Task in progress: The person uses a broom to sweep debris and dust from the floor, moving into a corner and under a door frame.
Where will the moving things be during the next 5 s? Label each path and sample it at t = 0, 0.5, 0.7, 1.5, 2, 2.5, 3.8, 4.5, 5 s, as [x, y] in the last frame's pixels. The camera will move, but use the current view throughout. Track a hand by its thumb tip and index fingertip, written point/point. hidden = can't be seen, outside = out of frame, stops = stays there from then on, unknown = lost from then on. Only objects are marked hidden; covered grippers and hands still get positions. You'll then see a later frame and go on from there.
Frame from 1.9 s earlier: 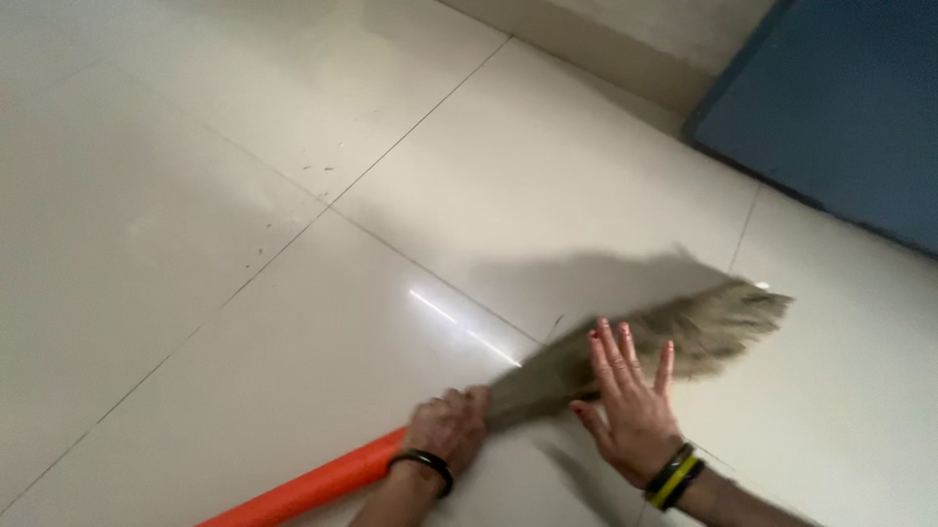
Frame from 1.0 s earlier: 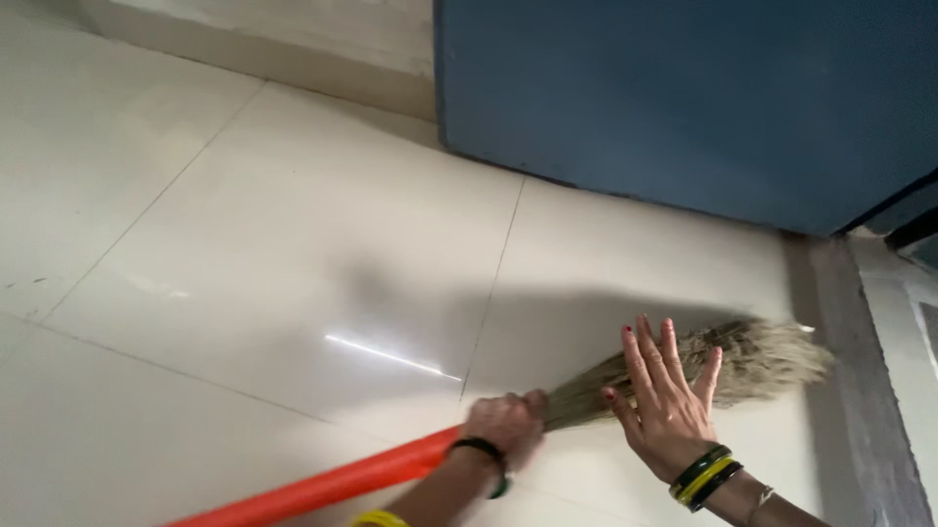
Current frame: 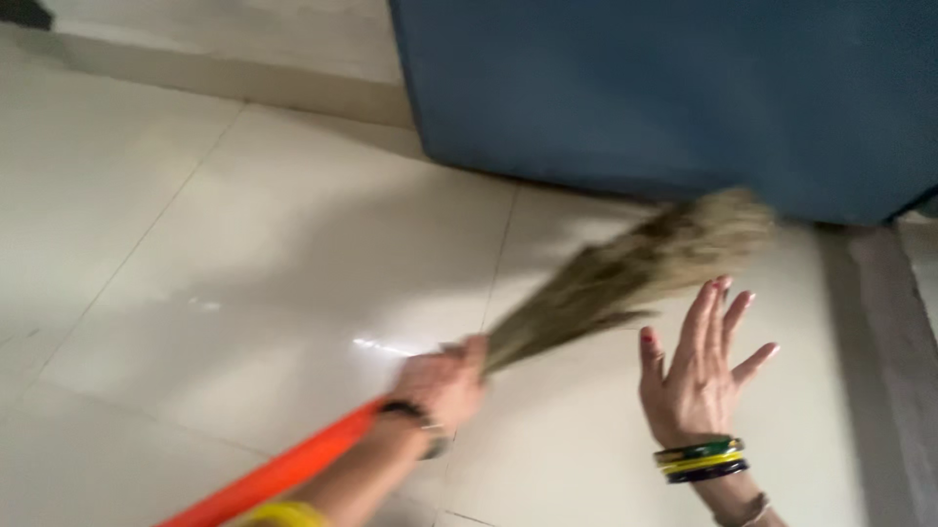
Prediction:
grass broom with orange handle: [481, 359] [501, 300] [366, 290] [293, 344] [332, 316] [346, 305] [550, 277] [407, 257] [355, 302]
blue door: [667, 95] [667, 95] [667, 95] [670, 4] outside [586, 167] [701, 128] stops
left hand: [475, 380]/[468, 341] [482, 313]/[471, 326] [361, 291]/[350, 296] [296, 345]/[278, 320] [330, 325]/[313, 293] [328, 307]/[330, 280] [452, 307]/[456, 262] [386, 285]/[365, 280] [338, 320]/[341, 294]
right hand: [646, 327]/[719, 280] [577, 298]/[619, 239] [487, 295]/[512, 237] [441, 127]/[442, 93] [434, 139]/[439, 112] [429, 241]/[440, 222] [584, 265]/[588, 292] [413, 233]/[414, 251] [451, 222]/[496, 209]

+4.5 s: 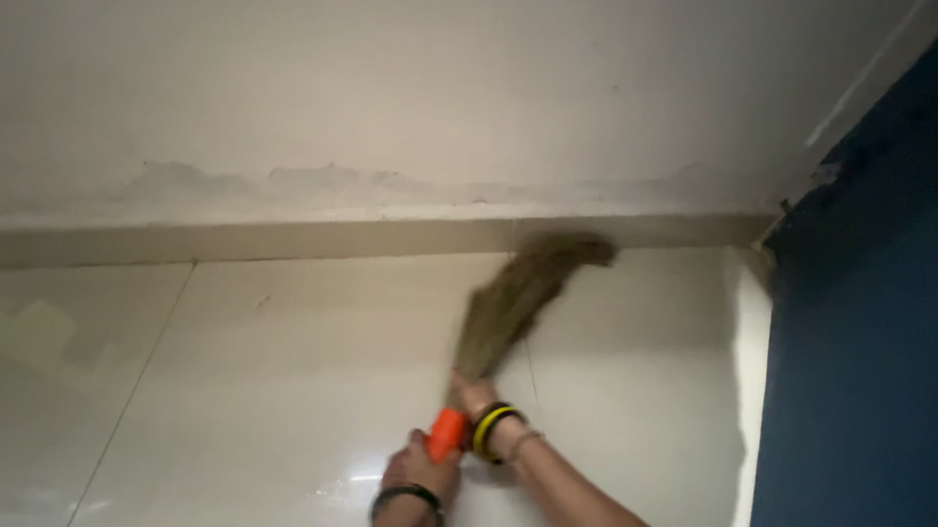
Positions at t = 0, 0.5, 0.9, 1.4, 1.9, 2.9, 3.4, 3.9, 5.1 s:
grass broom with orange handle: [459, 403] [424, 480] [493, 465] [220, 460] outside [426, 496] [212, 505] outside outside
left hand: [458, 454]/[426, 448] [412, 512]/[403, 473] [484, 478]/[481, 441] [220, 482]/[203, 457] outside/[341, 526] outside/[419, 468] [201, 523]/[179, 493] outside/[339, 511] outside/[342, 500]
right hand: [453, 368]/[454, 384] [538, 383]/[578, 354] [541, 442]/[569, 401] [467, 429]/[504, 379] [480, 481]/[510, 414] [467, 459]/[489, 398] [472, 455]/[493, 396] [491, 479]/[508, 414] outside

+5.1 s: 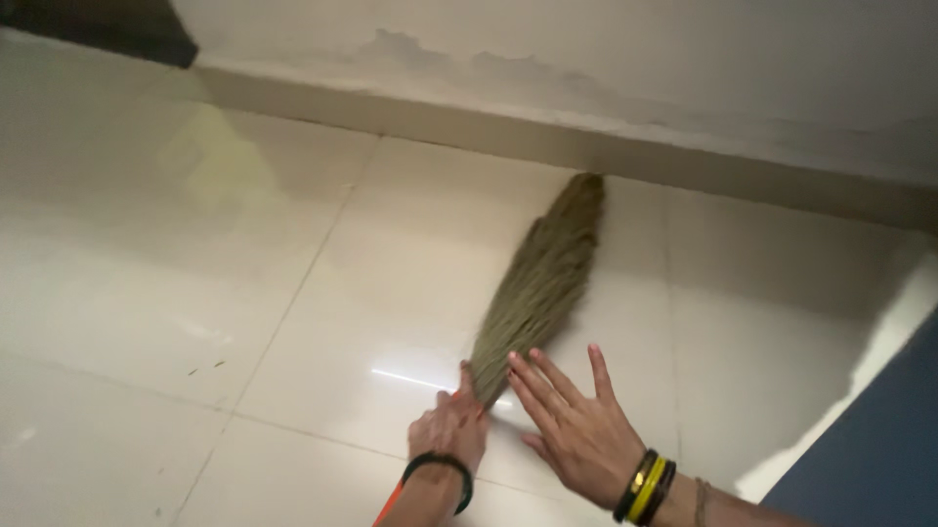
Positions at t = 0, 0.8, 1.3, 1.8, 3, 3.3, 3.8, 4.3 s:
grass broom with orange handle: [478, 401] [500, 383] [459, 401] [458, 398] [452, 404] [467, 347] [474, 358] [678, 406]
blue door: [872, 454] [748, 327] [867, 197] [847, 119] [822, 69] [755, 88] stops
left hand: [484, 409]/[460, 362] [507, 395]/[481, 350] [467, 417]/[434, 371] [470, 414]/[433, 361] [457, 420]/[428, 376] [460, 368]/[451, 335] [459, 391]/[459, 330] [663, 405]/[734, 409]
right hand: [524, 439]/[514, 373] [569, 369]/[562, 309] [624, 325]/[600, 278] [646, 234]/[652, 170] [624, 225]/[649, 171] [588, 290]/[594, 222] [666, 337]/[689, 262] [904, 469]/outside

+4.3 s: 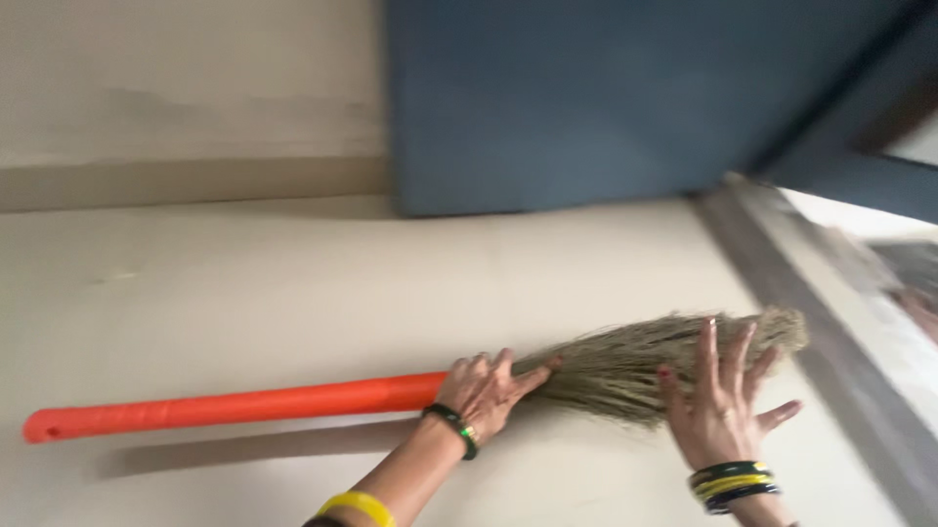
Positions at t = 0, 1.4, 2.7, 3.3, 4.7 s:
grass broom with orange handle: [513, 382] [666, 410] [476, 446] [255, 416] outside
left hand: [502, 385]/[553, 368] [648, 421]/[685, 375] [459, 465]/[485, 416] [263, 441]/[286, 378] outside
right hand: [661, 372]/[705, 321] [722, 384]/[764, 355] [525, 385]/[559, 335] [423, 416]/[436, 350] [230, 498]/[246, 427]

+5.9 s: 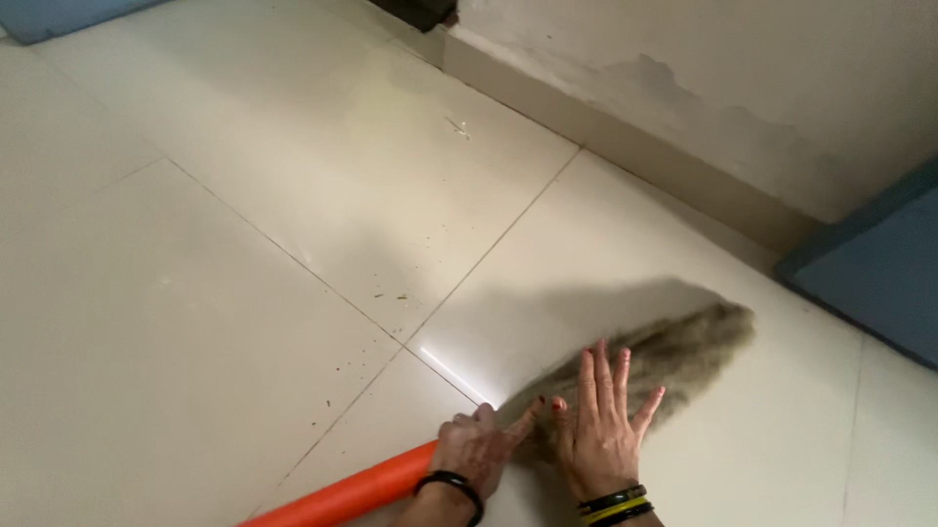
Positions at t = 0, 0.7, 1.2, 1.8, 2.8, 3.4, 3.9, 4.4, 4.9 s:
grass broom with orange handle: [506, 425] [406, 350] [381, 339] [499, 310] [380, 244] [385, 277] [385, 262] [364, 206] [389, 221]
left hand: [487, 441]/[528, 395] [393, 363]/[403, 301] [379, 354]/[393, 298] [507, 316]/[517, 301] [382, 250]/[375, 202] [382, 286]/[375, 244] [381, 273]/[374, 231] [380, 216]/[351, 181] [397, 197]/[354, 211]
right hand: [561, 395]/[595, 349] [504, 335]/[520, 275] [506, 361]/[490, 299] [520, 292]/[522, 232] [467, 212]/[483, 177] [474, 208]/[480, 185] [469, 203]/[470, 181] [493, 198]/[493, 184] [398, 259]/[397, 248]

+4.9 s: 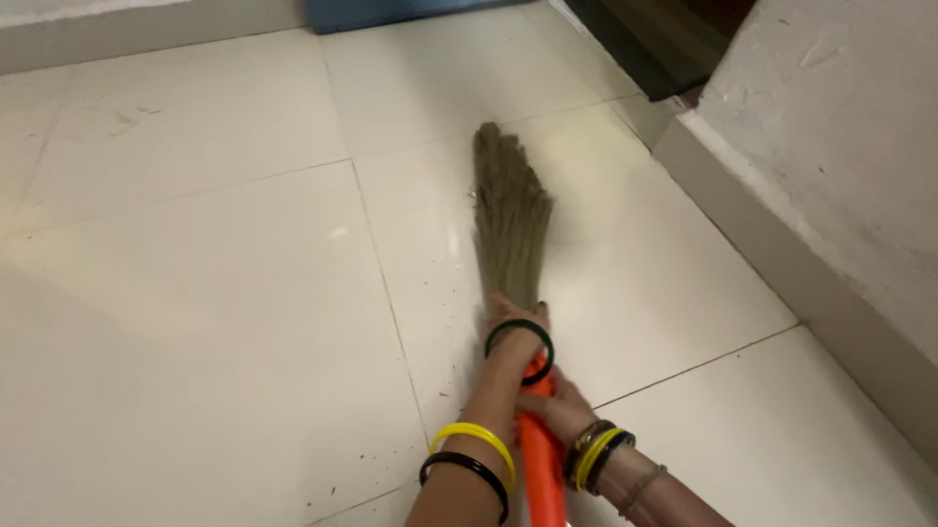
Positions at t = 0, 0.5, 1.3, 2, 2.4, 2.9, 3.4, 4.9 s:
grass broom with orange handle: [520, 329] [631, 285] [703, 318] [490, 372] [629, 472] [406, 400] [546, 395] [458, 305]
left hand: [541, 303]/[489, 293] [496, 363]/[484, 299] [471, 449]/[480, 364] [417, 425]/[416, 336] [430, 467]/[442, 378] [333, 420]/[333, 342] [377, 419]/[370, 338] [387, 315]/[332, 273]
right hand: [511, 389]/[516, 365] [617, 311]/[637, 332] [692, 362]/[711, 371] [482, 435]/[501, 421] [623, 522]/outside [404, 454]/[419, 441] [528, 412]/[570, 423] [444, 333]/[489, 308]

